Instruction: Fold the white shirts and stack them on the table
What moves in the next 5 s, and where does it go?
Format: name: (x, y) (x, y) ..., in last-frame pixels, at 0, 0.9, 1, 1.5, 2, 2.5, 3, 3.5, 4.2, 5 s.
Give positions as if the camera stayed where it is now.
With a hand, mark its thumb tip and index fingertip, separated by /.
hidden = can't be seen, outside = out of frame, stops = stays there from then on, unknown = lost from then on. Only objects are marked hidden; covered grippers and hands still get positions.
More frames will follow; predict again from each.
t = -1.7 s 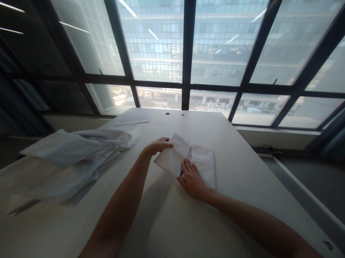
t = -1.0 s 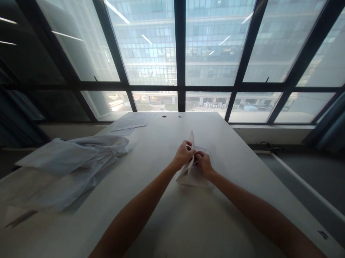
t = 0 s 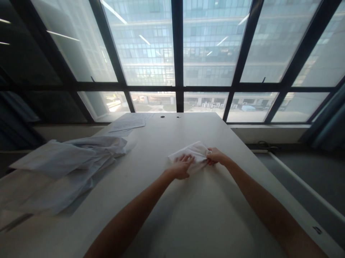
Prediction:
white shirt: (191, 156) (189, 159) (184, 157) (179, 162) (179, 160) (179, 160) (181, 164) (180, 162) (180, 161) (190, 163)
left hand: (187, 177)/(194, 157) (176, 145)/(178, 146) (169, 140)/(170, 141) (169, 152)/(171, 147) (177, 157)/(182, 151) (176, 153)/(181, 149) (177, 159)/(180, 151) (187, 162)/(188, 157) (157, 151)/(152, 154) (185, 153)/(186, 156)
right hand: (204, 156)/(204, 152) (208, 143)/(207, 140) (202, 150)/(202, 143) (188, 165)/(186, 156) (175, 186)/(171, 171) (175, 182)/(172, 171) (180, 149)/(179, 147) (201, 150)/(201, 145) (184, 167)/(183, 158) (190, 153)/(186, 154)

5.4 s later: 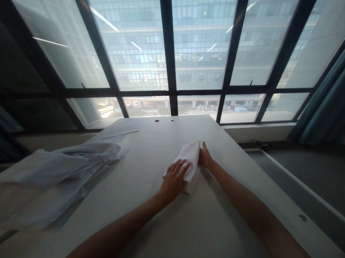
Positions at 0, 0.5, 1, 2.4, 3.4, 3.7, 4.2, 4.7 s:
white shirt: (187, 163) (187, 165) (187, 165) (183, 167) (184, 166) (183, 162) (179, 162) (179, 161)
left hand: (183, 179)/(191, 166) (174, 179)/(185, 164) (172, 175)/(182, 167) (193, 167)/(189, 155) (184, 185)/(186, 172) (160, 173)/(171, 164) (183, 174)/(187, 164) (183, 157)/(186, 160)
right hand: (201, 141)/(191, 149) (192, 142)/(188, 144) unknown

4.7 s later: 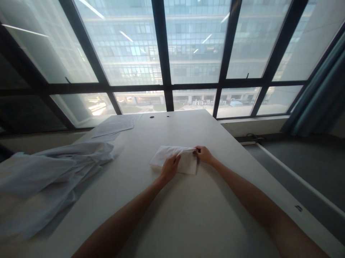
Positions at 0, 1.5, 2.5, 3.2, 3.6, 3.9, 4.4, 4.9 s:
white shirt: (176, 158) (177, 159) (181, 161) (182, 156) stops
left hand: (181, 154)/(183, 156) (195, 178)/(199, 168) (164, 153)/(163, 151) (167, 157)/(163, 147) (162, 153)/(162, 146) (182, 165)/(186, 156) (161, 157)/(162, 153) (155, 153)/(157, 152)
right hand: (194, 151)/(193, 152) (198, 148)/(193, 144) (201, 148)/(200, 147) (199, 151)/(203, 139) (202, 147)/(203, 139) (183, 157)/(180, 149) (198, 151)/(201, 148) (170, 177)/(168, 165)

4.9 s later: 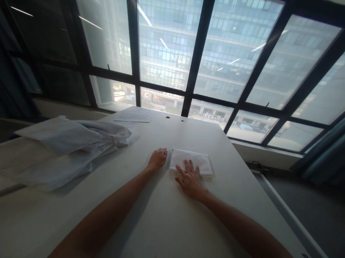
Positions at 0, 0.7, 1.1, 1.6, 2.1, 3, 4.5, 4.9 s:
white shirt: (191, 163) (215, 145) (215, 141) (218, 142) stops
white shirt: (74, 134) (74, 134) (74, 134) (74, 134) (74, 134) (74, 134) (88, 138) (88, 137)
left hand: (167, 151)/(167, 150) (169, 153)/(170, 151) (171, 154)/(172, 152) (170, 154)/(171, 151) (169, 156)/(171, 152) (170, 160)/(171, 154) (97, 135)/(69, 127) (84, 138)/(62, 132)
right hand: (176, 177)/(176, 166) (211, 147)/(209, 145) (210, 149)/(212, 146) (209, 147)/(211, 145) (200, 153)/(204, 149) (187, 163)/(186, 158) stops

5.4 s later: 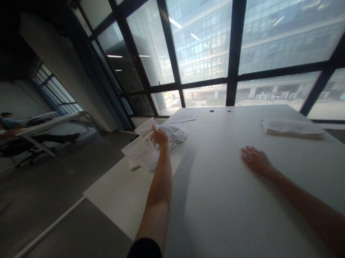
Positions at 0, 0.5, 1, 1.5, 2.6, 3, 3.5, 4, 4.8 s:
white shirt: (163, 133) (176, 131) (198, 143) (205, 145) (225, 143) (225, 142) (226, 145) (229, 145) (236, 145)
left hand: (158, 130)/(152, 126) (196, 129)/(195, 122) (235, 158)/(235, 148) (239, 158)/(241, 158) (196, 150)/(196, 142) (191, 143)/(191, 142) (190, 137)/(190, 139) unknown
right hand: (244, 155)/(242, 150) (244, 155)/(242, 150) (244, 154)/(242, 147) (240, 159)/(231, 152) (263, 152)/(258, 147) (267, 153)/(260, 147) (274, 144)/(270, 145) (282, 137)/(273, 138) (279, 142)/(282, 142)

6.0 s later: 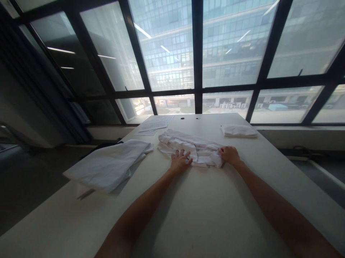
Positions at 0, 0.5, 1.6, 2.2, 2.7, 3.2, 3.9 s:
white shirt: (193, 150) (195, 160) (197, 162) (199, 166) (200, 165) (201, 167) (208, 180)
left hand: (191, 160)/(190, 153) (186, 155)/(186, 151) (190, 162)/(194, 157) (193, 166)/(198, 160) (184, 156)/(183, 149) (188, 158)/(191, 154) (180, 156)/(182, 151)
right hand: (218, 149)/(220, 152) (201, 159)/(205, 165) (224, 150)/(221, 145) (212, 152)/(212, 148) (222, 149)/(223, 143) (209, 156)/(210, 149) (225, 148)/(226, 141)

